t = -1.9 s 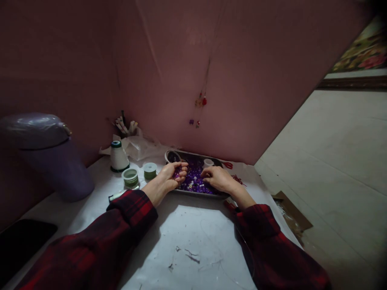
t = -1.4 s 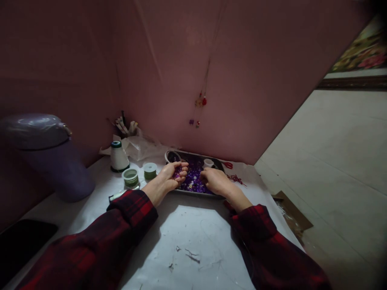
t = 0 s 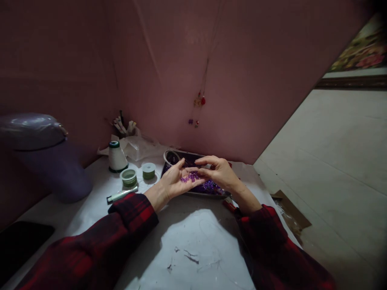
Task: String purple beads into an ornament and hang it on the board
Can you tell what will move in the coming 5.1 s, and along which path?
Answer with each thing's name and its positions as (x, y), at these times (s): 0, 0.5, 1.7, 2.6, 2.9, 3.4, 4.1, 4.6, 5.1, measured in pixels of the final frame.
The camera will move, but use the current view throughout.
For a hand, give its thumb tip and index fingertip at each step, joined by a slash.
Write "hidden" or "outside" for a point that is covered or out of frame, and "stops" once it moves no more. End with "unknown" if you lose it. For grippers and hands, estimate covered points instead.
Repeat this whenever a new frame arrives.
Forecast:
handful of purple beads: (190, 177) (191, 176) hidden hidden hidden (193, 208) (191, 200) (190, 200) (200, 219)
left hand: (185, 161)/(203, 168) (185, 162)/(201, 169) (171, 160)/(166, 174) (116, 171)/(118, 178) (146, 163)/(151, 179) (183, 173)/(208, 187) (174, 157)/(198, 162) (187, 181)/(188, 183) (179, 144)/(198, 160)
right hand: (199, 169)/(196, 165) (210, 155)/(207, 157) (216, 175)/(213, 177) (171, 190)/(175, 194) (168, 179)/(154, 197) unknown

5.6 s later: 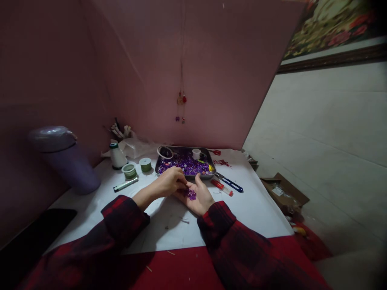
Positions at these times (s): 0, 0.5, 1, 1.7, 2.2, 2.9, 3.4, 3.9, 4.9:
left hand: (187, 187)/(189, 189) (186, 185)/(188, 191) (182, 190)/(184, 191) (178, 245)/(182, 239) (175, 187)/(176, 191) (179, 191)/(179, 193) (187, 188)/(187, 192) (186, 188)/(186, 193) (186, 182)/(190, 181)

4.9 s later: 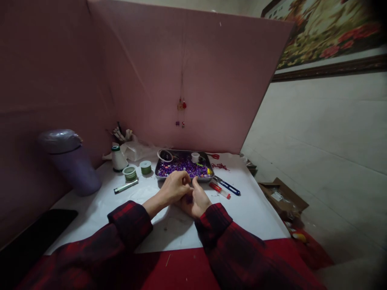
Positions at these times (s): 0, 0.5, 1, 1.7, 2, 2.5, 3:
purple thermos lid: (60, 141) (60, 141) (60, 141) (60, 141) (60, 141) (60, 141) (43, 131)
left hand: (185, 184)/(189, 183) (166, 166)/(169, 165) (185, 196)/(184, 197) (168, 174)/(176, 171) (171, 184)/(177, 182) (102, 149)/(72, 138) (67, 127)/(46, 126)
right hand: (195, 176)/(179, 181) (197, 176)/(173, 184) (195, 176)/(174, 181) (198, 177)/(175, 181) (199, 176)/(177, 180) (183, 184)/(179, 185) (182, 185)/(178, 185)

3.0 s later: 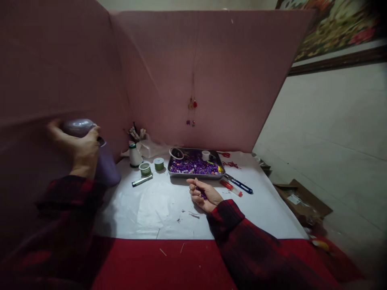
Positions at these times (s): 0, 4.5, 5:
purple thermos bottle: (105, 165) hidden (107, 150)
purple thermos lid: (79, 129) (142, 191) (142, 191)

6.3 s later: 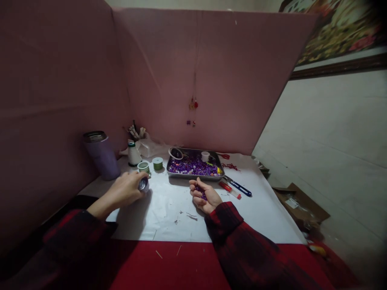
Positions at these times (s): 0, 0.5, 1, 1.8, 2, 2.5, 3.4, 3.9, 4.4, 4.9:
handful of purple beads: (203, 194) (202, 194) (202, 195) (188, 196) (188, 195) (173, 184) hidden hidden hidden hidden
purple thermos lid: (141, 184) (87, 120) (93, 132) stops
left hand: (145, 189)/(147, 176) (105, 123)/(76, 109) (105, 135)/(79, 123) unknown
right hand: (196, 178)/(193, 182) (195, 178)/(192, 182) (196, 178)/(192, 182) (202, 171)/(179, 176) (209, 168)/(184, 171) (249, 152)/(230, 161) (248, 161)/(240, 166) (295, 154)/(271, 161) (196, 194)/(194, 178) (231, 174)/(232, 182)

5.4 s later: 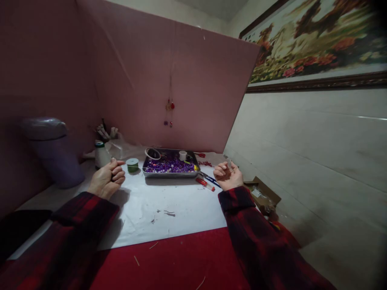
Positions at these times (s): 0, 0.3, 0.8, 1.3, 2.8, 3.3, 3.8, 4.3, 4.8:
clear beading thread: hidden hidden hidden (171, 181) (180, 198) (180, 198) (199, 176) (201, 175) (181, 179)
left hand: (119, 161)/(122, 163) (114, 161)/(120, 161) (106, 159)/(110, 159) (142, 158)/(142, 166) (176, 184)/(173, 200) (183, 196)/(177, 208) (168, 218)/(165, 227) (175, 228)/(170, 236) (174, 184)/(168, 203)
right hand: (230, 160)/(228, 167) (216, 165)/(217, 163) (214, 164)/(217, 170) (205, 163)/(207, 166) (171, 185)/(172, 187) (175, 180)/(175, 183) (206, 161)/(211, 164) (202, 162)/(205, 166) (187, 169)/(189, 173)

